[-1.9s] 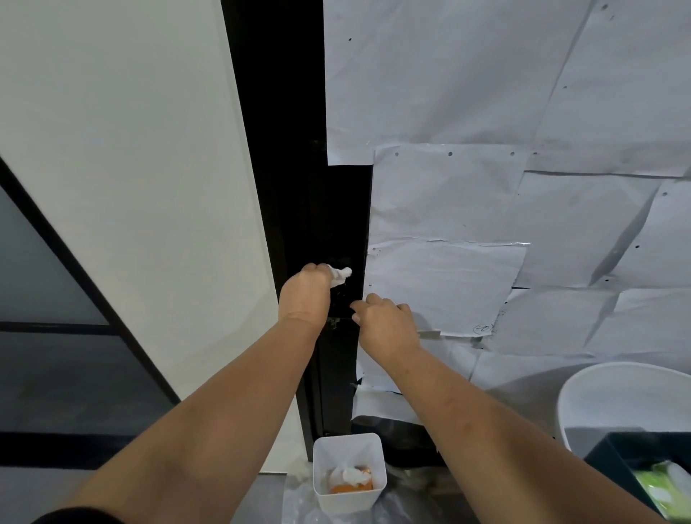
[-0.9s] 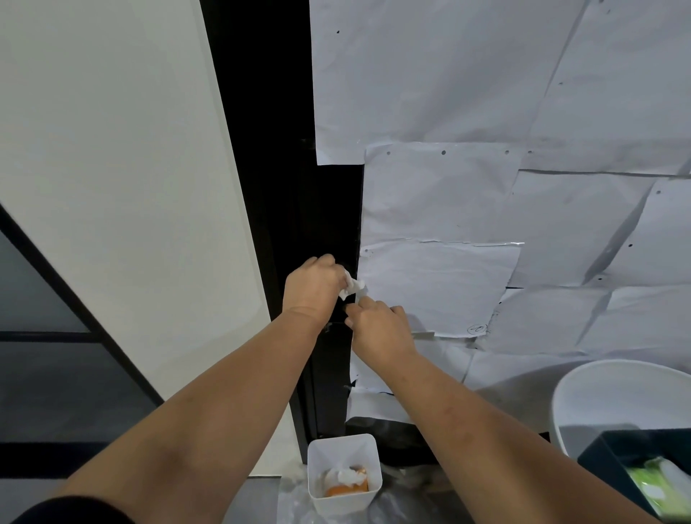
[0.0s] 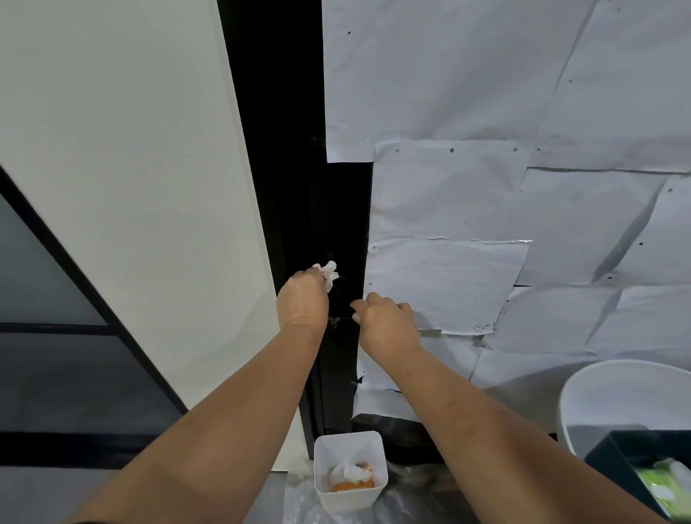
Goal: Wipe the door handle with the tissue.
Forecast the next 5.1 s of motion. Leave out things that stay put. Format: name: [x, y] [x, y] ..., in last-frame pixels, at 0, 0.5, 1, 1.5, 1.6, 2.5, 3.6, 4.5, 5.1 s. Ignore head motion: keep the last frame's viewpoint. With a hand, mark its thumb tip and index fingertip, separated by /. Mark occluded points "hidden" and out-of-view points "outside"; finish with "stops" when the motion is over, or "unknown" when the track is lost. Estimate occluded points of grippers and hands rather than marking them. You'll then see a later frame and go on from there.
crumpled white tissue: [327, 274] [327, 277] [336, 278] [339, 274] [326, 276] [321, 293] [327, 281] [345, 284] [334, 278]
left hand: [312, 279]/[311, 286] [311, 288]/[312, 284] [319, 289]/[318, 276] [323, 290]/[323, 281] [315, 292]/[317, 286] [328, 299]/[335, 302] [326, 287]/[322, 286] [334, 285]/[332, 281] [331, 281]/[322, 279]
right hand: [363, 312]/[354, 303] [364, 312]/[354, 304] [363, 313]/[355, 305] [362, 311]/[354, 305] [363, 312]/[354, 303] [364, 311]/[353, 303] [367, 313]/[372, 314] stops

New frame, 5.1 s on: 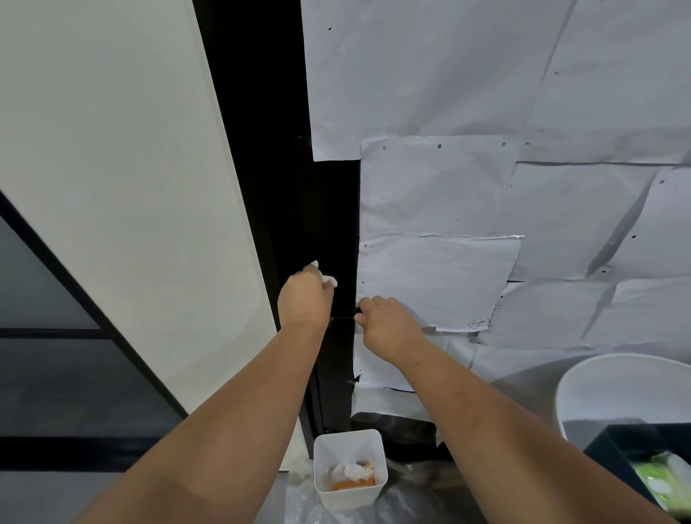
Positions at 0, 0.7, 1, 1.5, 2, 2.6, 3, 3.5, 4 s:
crumpled white tissue: [326, 278] [335, 297] [314, 290] [321, 285] [321, 270] [325, 269] [338, 277] [318, 285] [323, 296]
left hand: [323, 281]/[314, 279] [321, 298]/[335, 296] [324, 290]/[329, 295] [320, 283]/[323, 290] [322, 274]/[311, 284] [312, 271]/[314, 266] [318, 287]/[330, 273] [304, 287]/[306, 286] [313, 304]/[312, 314]

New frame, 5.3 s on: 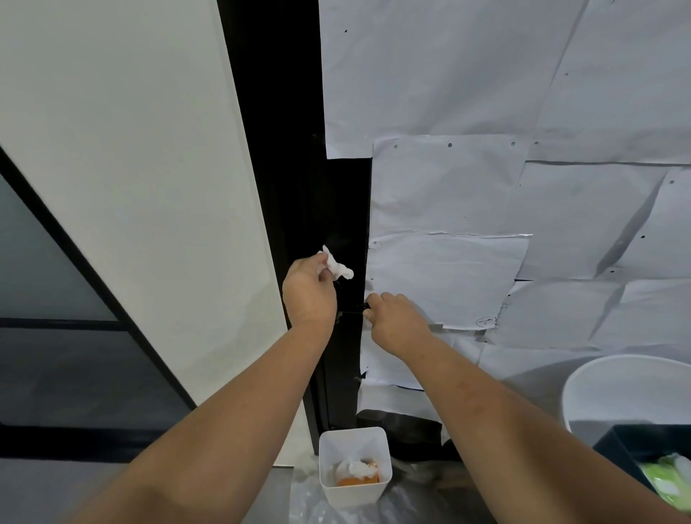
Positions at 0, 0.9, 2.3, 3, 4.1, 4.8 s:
crumpled white tissue: [337, 267] [345, 267] [327, 274] [323, 311] [329, 270] [327, 270]
left hand: [323, 269]/[323, 257] [335, 276]/[330, 275] [313, 279]/[314, 281] [315, 312]/[318, 311] [313, 280]/[318, 276] [320, 267]/[316, 282]

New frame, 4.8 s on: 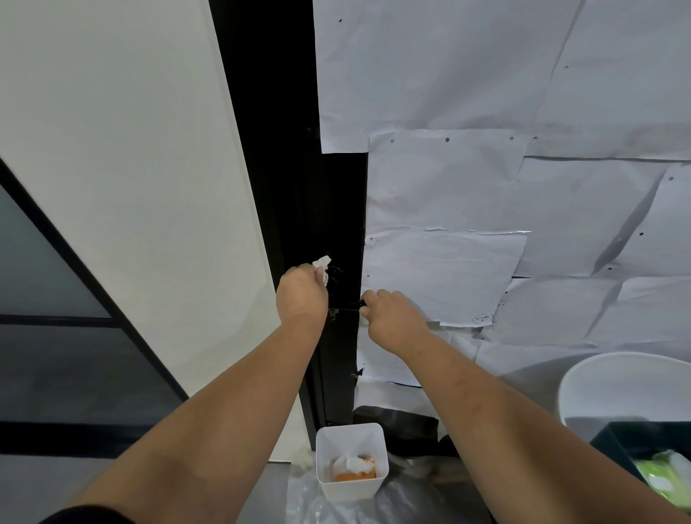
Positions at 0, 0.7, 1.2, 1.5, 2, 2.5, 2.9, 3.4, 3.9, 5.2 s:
crumpled white tissue: [323, 267] [337, 285] [338, 270] [336, 266] [319, 279] [343, 274] [323, 272] [326, 286] [325, 277] [313, 293]
left hand: [315, 264]/[312, 278] [331, 287]/[333, 280] [339, 269]/[326, 265] [330, 261]/[323, 272] [310, 280]/[315, 300] [338, 275]/[330, 266] [314, 272]/[318, 265] [306, 285]/[310, 278] [324, 282]/[326, 293] [325, 302]/[328, 297]

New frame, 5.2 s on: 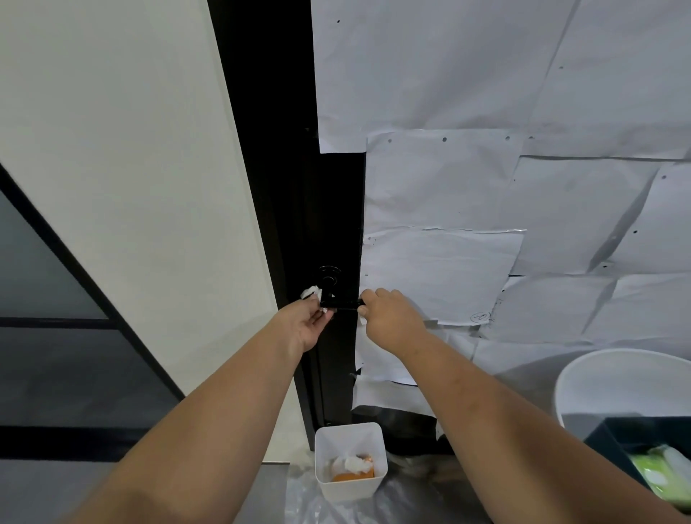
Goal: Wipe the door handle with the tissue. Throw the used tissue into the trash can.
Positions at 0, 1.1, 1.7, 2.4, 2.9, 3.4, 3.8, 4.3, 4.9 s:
crumpled white tissue: [312, 293] [330, 298] [325, 294] [369, 306] [356, 307] [391, 310] [358, 309] [353, 315] [360, 308]
left hand: [324, 302]/[327, 297] [330, 312]/[334, 299] [315, 295]/[324, 295] [349, 304]/[353, 278] [341, 297]/[346, 291] [351, 297]/[350, 286] [341, 295]/[350, 296] [318, 305]/[320, 303] [340, 298]/[338, 294]
right hand: [369, 305]/[367, 304] [369, 306]/[368, 305] [377, 309]/[376, 303] [371, 301]/[371, 284] [376, 303]/[376, 306] [420, 317]/[415, 323] [373, 307]/[378, 315] [390, 315]/[390, 325] [388, 304]/[373, 294]

